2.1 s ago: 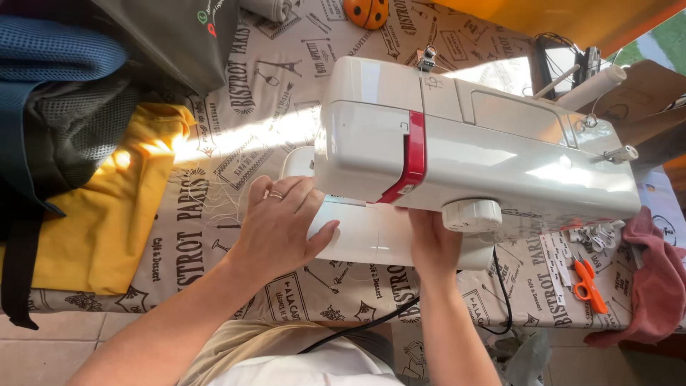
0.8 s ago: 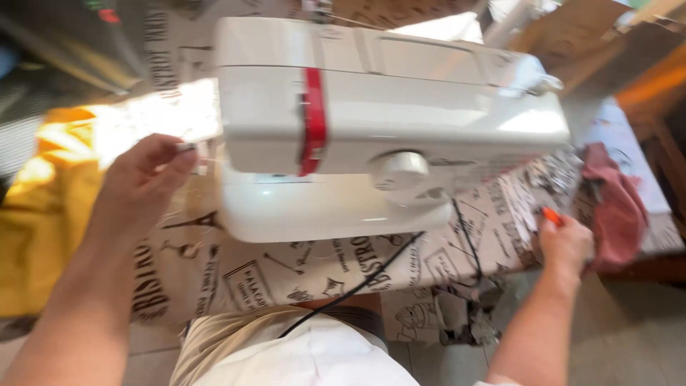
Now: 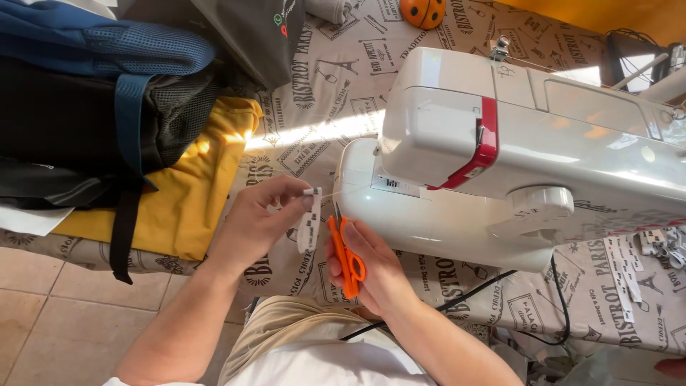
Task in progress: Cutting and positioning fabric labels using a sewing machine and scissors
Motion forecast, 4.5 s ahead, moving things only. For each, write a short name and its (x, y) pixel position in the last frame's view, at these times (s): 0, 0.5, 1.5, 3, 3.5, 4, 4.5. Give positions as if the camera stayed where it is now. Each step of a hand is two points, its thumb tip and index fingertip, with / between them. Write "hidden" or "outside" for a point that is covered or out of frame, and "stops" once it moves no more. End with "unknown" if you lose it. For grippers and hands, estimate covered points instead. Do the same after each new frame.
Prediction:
orange thread snips: (345, 253) (329, 250) (333, 253) (333, 255) (341, 243) (391, 255) (377, 315)
white printed label strip: (310, 220) (304, 218) (306, 222) (305, 225) (310, 233) (353, 255) (348, 271)
left hand: (309, 199)/(313, 198) (309, 211)/(314, 206) (309, 211)/(314, 209) (304, 216)/(308, 215) (312, 235)/(318, 227) (342, 252)/(345, 250) (342, 237)/(345, 241)
right hand: (347, 227)/(328, 229) (334, 223)/(313, 225) (335, 224)/(315, 227) (332, 227)/(312, 231) (325, 247)/(329, 223) (369, 249)/(373, 238) (360, 285)/(363, 286)

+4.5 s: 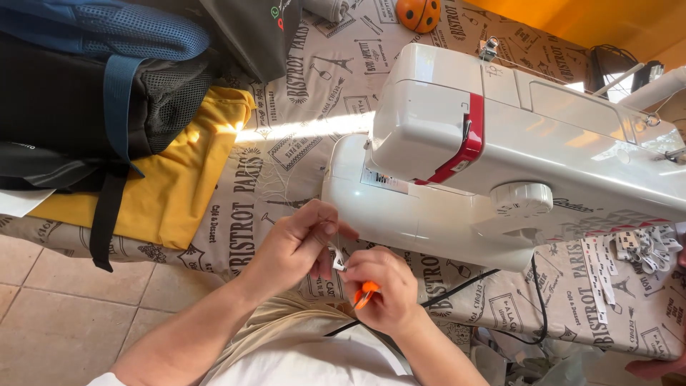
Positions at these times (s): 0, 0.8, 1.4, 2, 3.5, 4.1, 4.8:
orange thread snips: (364, 293) (370, 257) (378, 252) (400, 248) (378, 253) (382, 255) (386, 250)
white printed label strip: (337, 257) (340, 258) (347, 230) (355, 252) (355, 238) stops
left hand: (332, 225)/(335, 228) (338, 232)/(340, 230) (337, 232)/(336, 226) (348, 253)/(356, 254) (352, 244)/(359, 250) (355, 244)/(356, 251) (353, 246)/(354, 247)
right hand: (348, 271)/(351, 272) (361, 269)/(370, 242) (351, 260)/(371, 243) (373, 252)/(373, 238) (359, 262)/(380, 240) (363, 262)/(386, 239) (365, 261)/(391, 236)

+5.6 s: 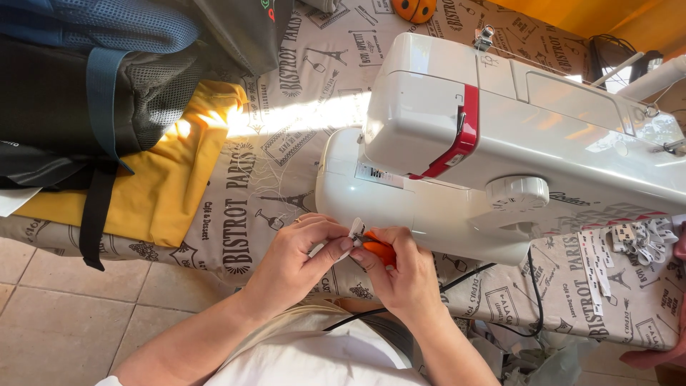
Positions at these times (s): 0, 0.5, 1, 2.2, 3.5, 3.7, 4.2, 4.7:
orange thread snips: (376, 248) (376, 249) (378, 247) (381, 248) (380, 246) (383, 246) (382, 247) (419, 246)
right hand: (359, 253)/(375, 235) (357, 258)/(378, 236) (358, 256)/(380, 233) (363, 256)/(383, 233) (363, 250)/(384, 235) (365, 251)/(386, 236) (364, 252)/(385, 237) (390, 240)/(412, 227)

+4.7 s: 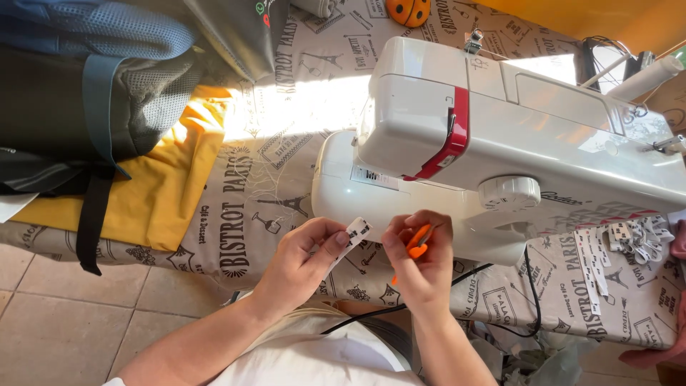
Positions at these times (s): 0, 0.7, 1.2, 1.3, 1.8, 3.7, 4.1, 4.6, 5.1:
orange thread snips: (415, 246) (374, 248) (375, 250) (392, 250) (417, 251) (629, 283) stops
white printed label strip: (350, 237) (345, 252) (345, 252) (352, 242) (373, 248) (597, 262) hidden hidden hidden
white printed label strip: hidden hidden hidden hidden hidden hidden (636, 261) outside (473, 328)
left hand: (347, 236)/(350, 247) (349, 234)/(359, 246) (350, 234)/(359, 246) (350, 236)/(357, 248) (370, 260)/(365, 257) unknown
right hand: (386, 241)/(408, 227) (364, 257)/(373, 230) (369, 258)/(376, 233) (387, 252)/(383, 228) (388, 245)/(399, 228) (592, 283)/(601, 284) (645, 262)/(645, 260) outside (486, 337)/(506, 305)

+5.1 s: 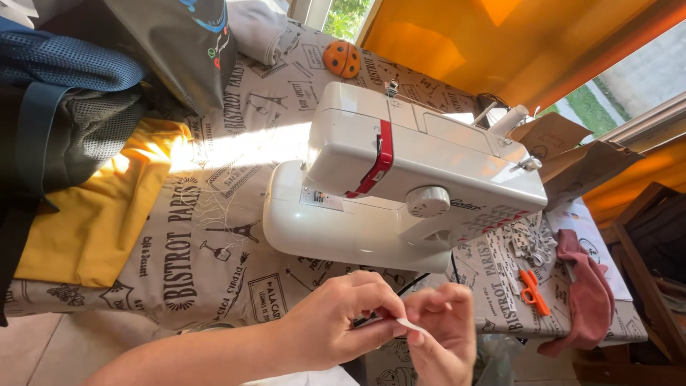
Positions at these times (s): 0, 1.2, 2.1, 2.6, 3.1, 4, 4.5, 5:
white printed label strip: (408, 325) (374, 336) (355, 324) (358, 315) (362, 265) (362, 254) (365, 258) (368, 256)
left hand: (400, 330)/(402, 324) (300, 175)/(284, 184) (338, 321)/(331, 331) (278, 332)/(254, 330) (351, 286)/(354, 250) (350, 259)/(352, 258) (356, 263)/(350, 265) (357, 263)/(354, 263)
right hand: (419, 331)/(433, 303) (395, 334)/(392, 348) (373, 325)/(372, 326) (438, 309)/(432, 302) (396, 270)/(409, 257) (377, 255)/(378, 245) (378, 258)/(383, 250) (382, 253)/(381, 248)

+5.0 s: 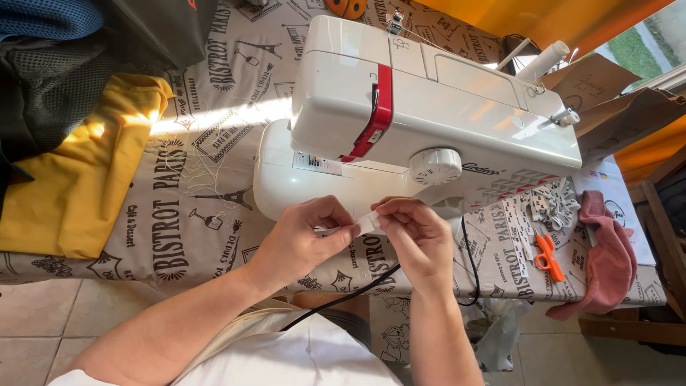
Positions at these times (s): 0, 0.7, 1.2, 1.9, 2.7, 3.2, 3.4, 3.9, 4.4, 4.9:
white printed label strip: (367, 223) (358, 225) (373, 219) (356, 225) (356, 222) (349, 218) (342, 209) (287, 175) (271, 157) (249, 153)
left hand: (353, 231)/(350, 230) (354, 216)/(354, 209) (359, 215)/(361, 219) (354, 210)/(352, 233) (352, 218)/(358, 218) (342, 203)/(348, 210) (320, 201)/(332, 208) (244, 165)/(258, 169) (223, 145)/(231, 147) (303, 182)/(308, 170)
right hand: (382, 219)/(381, 214) (373, 221)/(385, 212) (407, 207)/(411, 193) (366, 222)/(398, 213) (361, 221)/(394, 216) (359, 216)/(387, 207) (357, 208)/(386, 204) (329, 176)/(352, 180) (323, 158)/(337, 172) (322, 156)/(339, 172)

